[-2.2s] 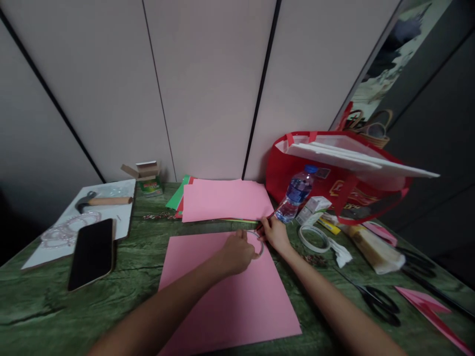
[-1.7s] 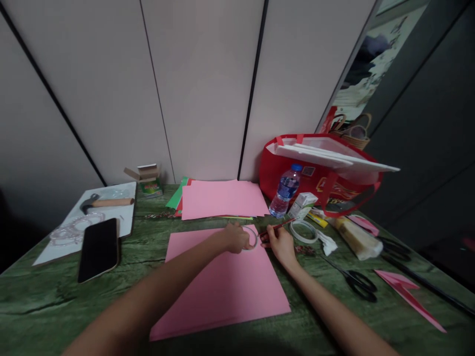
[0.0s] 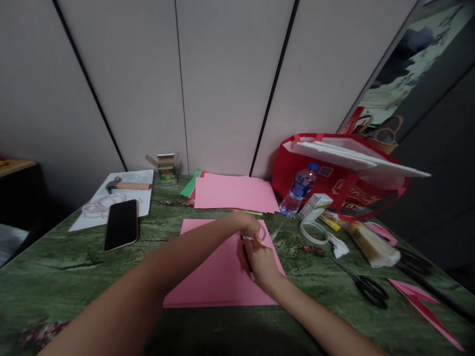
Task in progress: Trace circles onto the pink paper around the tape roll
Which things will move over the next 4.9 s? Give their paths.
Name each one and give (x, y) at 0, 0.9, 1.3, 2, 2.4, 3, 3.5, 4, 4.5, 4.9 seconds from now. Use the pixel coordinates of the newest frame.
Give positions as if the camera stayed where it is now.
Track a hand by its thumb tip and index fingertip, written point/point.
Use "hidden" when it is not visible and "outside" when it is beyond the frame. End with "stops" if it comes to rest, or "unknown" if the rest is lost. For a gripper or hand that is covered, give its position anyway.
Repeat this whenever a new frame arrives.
thin white tape roll: (255, 232) (256, 232) (256, 231) (256, 230) (255, 230) (252, 243) (257, 254) stops
red pencil: (247, 257) (279, 275) (283, 269) (285, 227) (294, 281) (286, 277) (290, 264) (288, 266) stops
left hand: (246, 238)/(253, 242) (254, 240)/(253, 244) (245, 234)/(253, 247) (244, 240)/(257, 243) (250, 239)/(247, 241) (246, 257)/(250, 258) (250, 274)/(252, 273) (252, 280)/(256, 280) (254, 281)/(258, 281) (249, 285)/(260, 278)
right hand: (252, 261)/(245, 249) (271, 263)/(264, 263) (274, 259)/(268, 258) (274, 222)/(271, 224) (280, 314)/(276, 275) (270, 291)/(271, 273) (271, 280)/(277, 261) (271, 296)/(277, 262) (269, 290)/(276, 265) (270, 289)/(276, 265)

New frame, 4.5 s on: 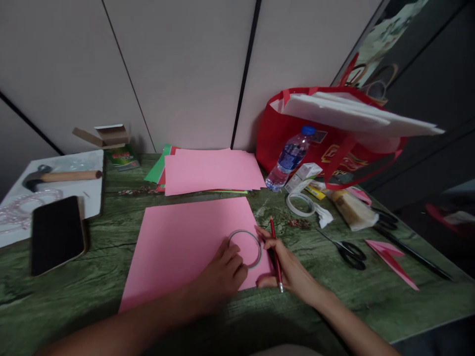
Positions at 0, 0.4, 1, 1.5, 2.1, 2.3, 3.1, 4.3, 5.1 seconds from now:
red pencil: (276, 253) (277, 255) (306, 215) (260, 208) (246, 208) (242, 207) (240, 206) (288, 243) (272, 314)
left hand: (241, 277)/(245, 274) (235, 281)/(247, 270) (235, 278)/(243, 270) (237, 278)/(246, 268) (237, 277)/(244, 267) (238, 279)/(246, 267) (231, 272)/(238, 270) (225, 259)/(241, 273) (219, 259)/(241, 273)
right hand: (258, 282)/(264, 253) (258, 281)/(264, 254) (289, 212)/(277, 206) (252, 208)/(251, 223) (238, 211)/(240, 223) (233, 210)/(237, 221) (229, 211)/(236, 222) (277, 245)/(270, 245) (257, 310)/(244, 301)

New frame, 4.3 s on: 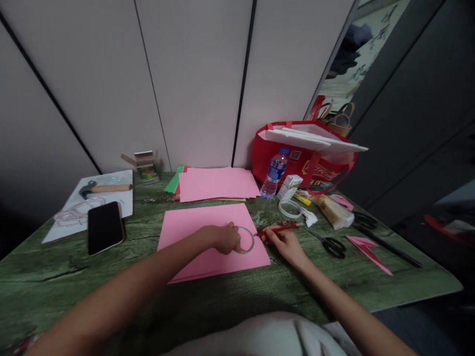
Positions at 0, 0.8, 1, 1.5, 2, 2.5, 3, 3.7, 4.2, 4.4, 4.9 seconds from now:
red pencil: (275, 230) (262, 274) (262, 277) (284, 266) (278, 235) (256, 273) (228, 264) (259, 280) (248, 204) (230, 206) (222, 213)
left hand: (228, 245)/(241, 258) (224, 243)/(241, 257) (223, 244)/(241, 258) (222, 243)/(241, 257) (224, 244)/(239, 257) (226, 242)/(243, 249) (225, 244)/(239, 254) (229, 248)/(244, 254) (256, 270)/(250, 251) (260, 284)/(252, 246) (259, 295)/(256, 248)
right hand: (267, 231)/(263, 236) (251, 272)/(242, 266) (252, 275)/(242, 269) (273, 265)/(264, 261) (269, 233)/(265, 231) (247, 270)/(239, 265) (231, 263)/(224, 257) (254, 277)/(247, 275) (239, 208)/(244, 207) (223, 216)/(226, 216) (220, 221)/(222, 222)

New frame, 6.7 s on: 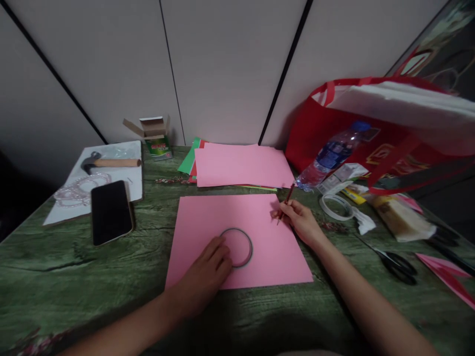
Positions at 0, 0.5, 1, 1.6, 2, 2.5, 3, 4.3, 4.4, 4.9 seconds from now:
red pencil: (286, 203) (286, 202) (248, 195) (223, 203) (230, 199) (217, 209) (228, 203) (279, 224) stops
left hand: (219, 271)/(232, 262) (224, 268)/(232, 264) (235, 269)/(251, 260) (236, 267)/(250, 260) (235, 267)/(249, 261) (235, 268)/(250, 261) (233, 268)/(250, 262) (227, 260)/(250, 265) stops
right hand: (280, 204)/(282, 209) (281, 205)/(283, 210) (239, 202)/(240, 201) (216, 213)/(219, 211) (222, 204)/(225, 206) (213, 219)/(214, 218) (221, 215)/(222, 214) (270, 223)/(264, 226) (269, 223)/(263, 229) (266, 225)/(260, 228)

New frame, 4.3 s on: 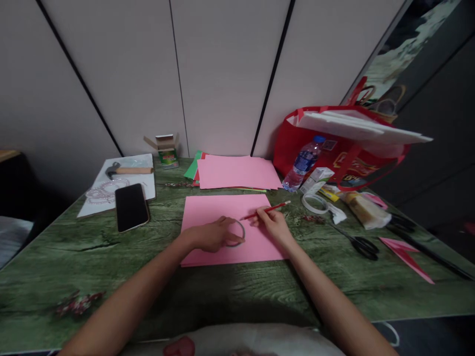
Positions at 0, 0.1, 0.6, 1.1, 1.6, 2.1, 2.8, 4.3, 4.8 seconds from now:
red pencil: (265, 211) (265, 211) (264, 212) (275, 235) (276, 250) (256, 270) (275, 251) (234, 270) (256, 277)
right hand: (257, 208)/(254, 215) (256, 209)/(254, 217) (254, 210)/(251, 216) (261, 230)/(263, 239) (259, 245)/(261, 252) (245, 268)/(240, 264) (263, 251)/(264, 254) (227, 265)/(229, 266) (253, 276)/(254, 282)

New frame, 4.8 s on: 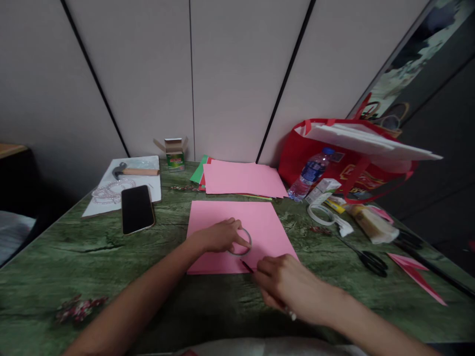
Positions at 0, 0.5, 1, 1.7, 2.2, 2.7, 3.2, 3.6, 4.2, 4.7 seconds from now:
thin white tape roll: (238, 241) (238, 241) (237, 241) (237, 242) (237, 240) (200, 229) (219, 248) stops
red pencil: (267, 289) (239, 196) (215, 218) (222, 207) (275, 220) (273, 237) (288, 236) (286, 234) (285, 232) (233, 200)
pink paper sheets: (237, 233) (237, 233) (237, 233) (237, 233) (237, 233) (239, 234) (247, 238) stops
left hand: (236, 247)/(248, 252) (231, 253)/(245, 251) (247, 250)/(248, 244) (249, 252)/(249, 246) (237, 258)/(234, 256) (195, 241)/(197, 241) (215, 262)/(219, 263) (215, 264)/(220, 235) (219, 270)/(207, 216) (218, 260)/(230, 253)
right hand: (264, 288)/(265, 295) (235, 194)/(234, 200) (210, 216)/(213, 221) (217, 206)/(220, 212) (268, 223)/(265, 219) (265, 252)/(264, 238) (283, 252)/(277, 235) (281, 251)/(274, 234) (281, 250)/(274, 231) (233, 195)/(229, 204)

